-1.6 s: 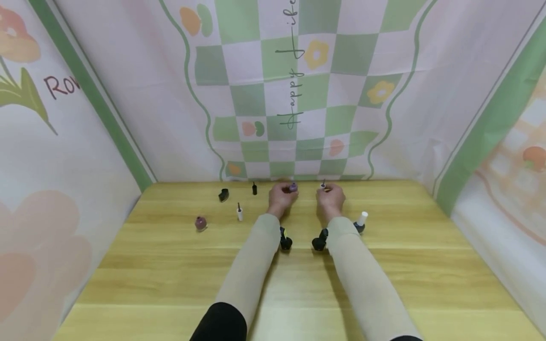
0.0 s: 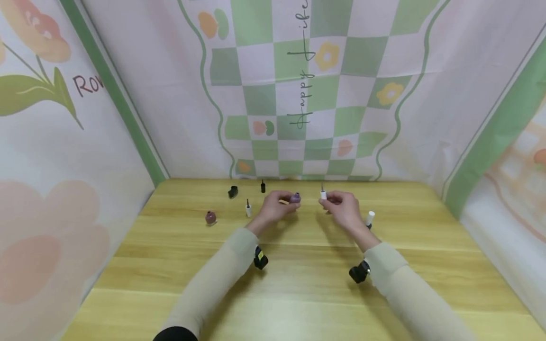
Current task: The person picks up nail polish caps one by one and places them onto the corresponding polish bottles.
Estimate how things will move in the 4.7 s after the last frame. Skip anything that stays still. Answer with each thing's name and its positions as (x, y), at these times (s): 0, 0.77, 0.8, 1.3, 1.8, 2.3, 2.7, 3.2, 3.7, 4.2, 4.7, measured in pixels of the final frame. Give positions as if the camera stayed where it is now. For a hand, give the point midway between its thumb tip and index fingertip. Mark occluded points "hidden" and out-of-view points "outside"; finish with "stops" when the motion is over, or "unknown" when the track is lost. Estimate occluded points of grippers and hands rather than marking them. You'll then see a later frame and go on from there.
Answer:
lilac nail polish bottle: (295, 199) (289, 204) (289, 204) (290, 208) (289, 210) (289, 211) (289, 211) (289, 213) stops
white brush cap of lilac polish: (323, 195) (324, 199) (324, 199) (323, 201) (321, 201) (321, 201) (321, 201) (319, 202) (318, 204) (316, 206) (315, 208)
left hand: (310, 202) (304, 208) (303, 208) (305, 211) (304, 214) (304, 214) (303, 214) (304, 215) stops

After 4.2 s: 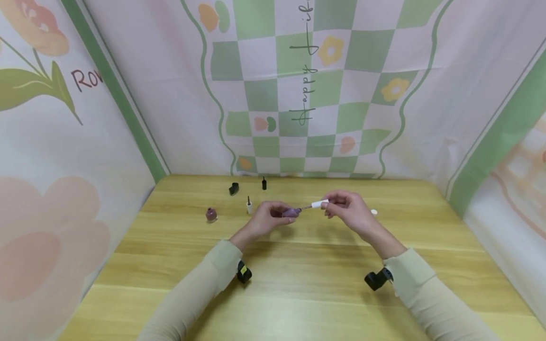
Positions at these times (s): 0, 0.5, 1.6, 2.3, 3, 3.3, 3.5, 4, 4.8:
lilac nail polish bottle: (291, 213) (293, 214) (296, 217) (297, 218) stops
white brush cap of lilac polish: (317, 205) (317, 206) (313, 211) (311, 213) stops
left hand: (306, 216) (307, 217) (311, 220) (312, 221) stops
right hand: (333, 204) (332, 205) (326, 210) (324, 212) (327, 210) (328, 211) (328, 212) (328, 214) (327, 217)

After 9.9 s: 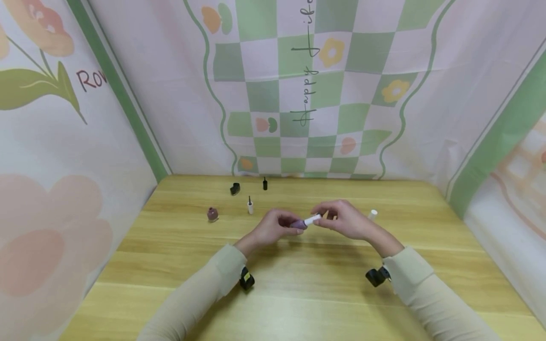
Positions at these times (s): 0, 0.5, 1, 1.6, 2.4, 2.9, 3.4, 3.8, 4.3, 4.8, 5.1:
lilac nail polish bottle: (299, 224) (300, 225) (300, 225) (299, 225) (299, 225) (299, 226) (298, 226) (299, 227) (300, 227) (303, 221) (306, 213)
white brush cap of lilac polish: (312, 220) (312, 221) (313, 220) (313, 220) (311, 222) (312, 222) (311, 222) (311, 223) (312, 222) (310, 213) (312, 204)
left hand: (315, 228) (316, 228) (316, 227) (316, 228) (317, 229) (315, 229) (315, 229) (315, 230) (316, 230) (318, 224) (322, 214)
right hand: (324, 220) (327, 223) (325, 224) (323, 222) (325, 224) (328, 225) (326, 224) (325, 225) (326, 225) (323, 212) (324, 202)

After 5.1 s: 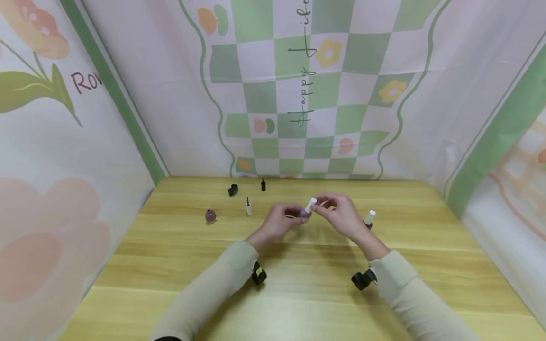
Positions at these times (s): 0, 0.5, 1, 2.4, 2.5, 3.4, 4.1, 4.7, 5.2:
lilac nail polish bottle: (305, 214) (310, 203) (310, 191) stops
white brush cap of lilac polish: (311, 205) (312, 193) (313, 181) stops
left hand: (320, 215) (324, 205) (324, 192) (323, 191) (323, 191) (317, 191) (312, 195) (308, 204) (292, 218)
right hand: (323, 203) (324, 192) (325, 181) (326, 181) (326, 181) (330, 183) (332, 192) (325, 199) (318, 205)

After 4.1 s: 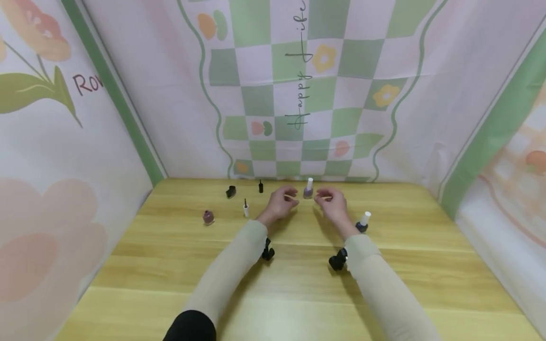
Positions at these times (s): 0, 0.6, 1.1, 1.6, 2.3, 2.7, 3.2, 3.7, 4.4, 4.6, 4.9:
dark plum nail polish bottle: (208, 218) (208, 218) (208, 218) (208, 218) (208, 218) (208, 218) (207, 216) (208, 215) (214, 213) (220, 210) (233, 208)
white brush cap of plum polish: (246, 210) (246, 210) (246, 210) (246, 210) (246, 210) (246, 210) (245, 209) (246, 208) (254, 212) (259, 213) (268, 210)
left hand: (309, 196) (305, 205) (289, 218) (263, 225) (218, 210) (215, 213) (217, 216) (222, 216) (230, 215) (237, 214) (250, 212)
right hand: (328, 193) (322, 200) (314, 205) (297, 210) (272, 208) (263, 209) (257, 209) (256, 208) (263, 214) (270, 215) (279, 212)

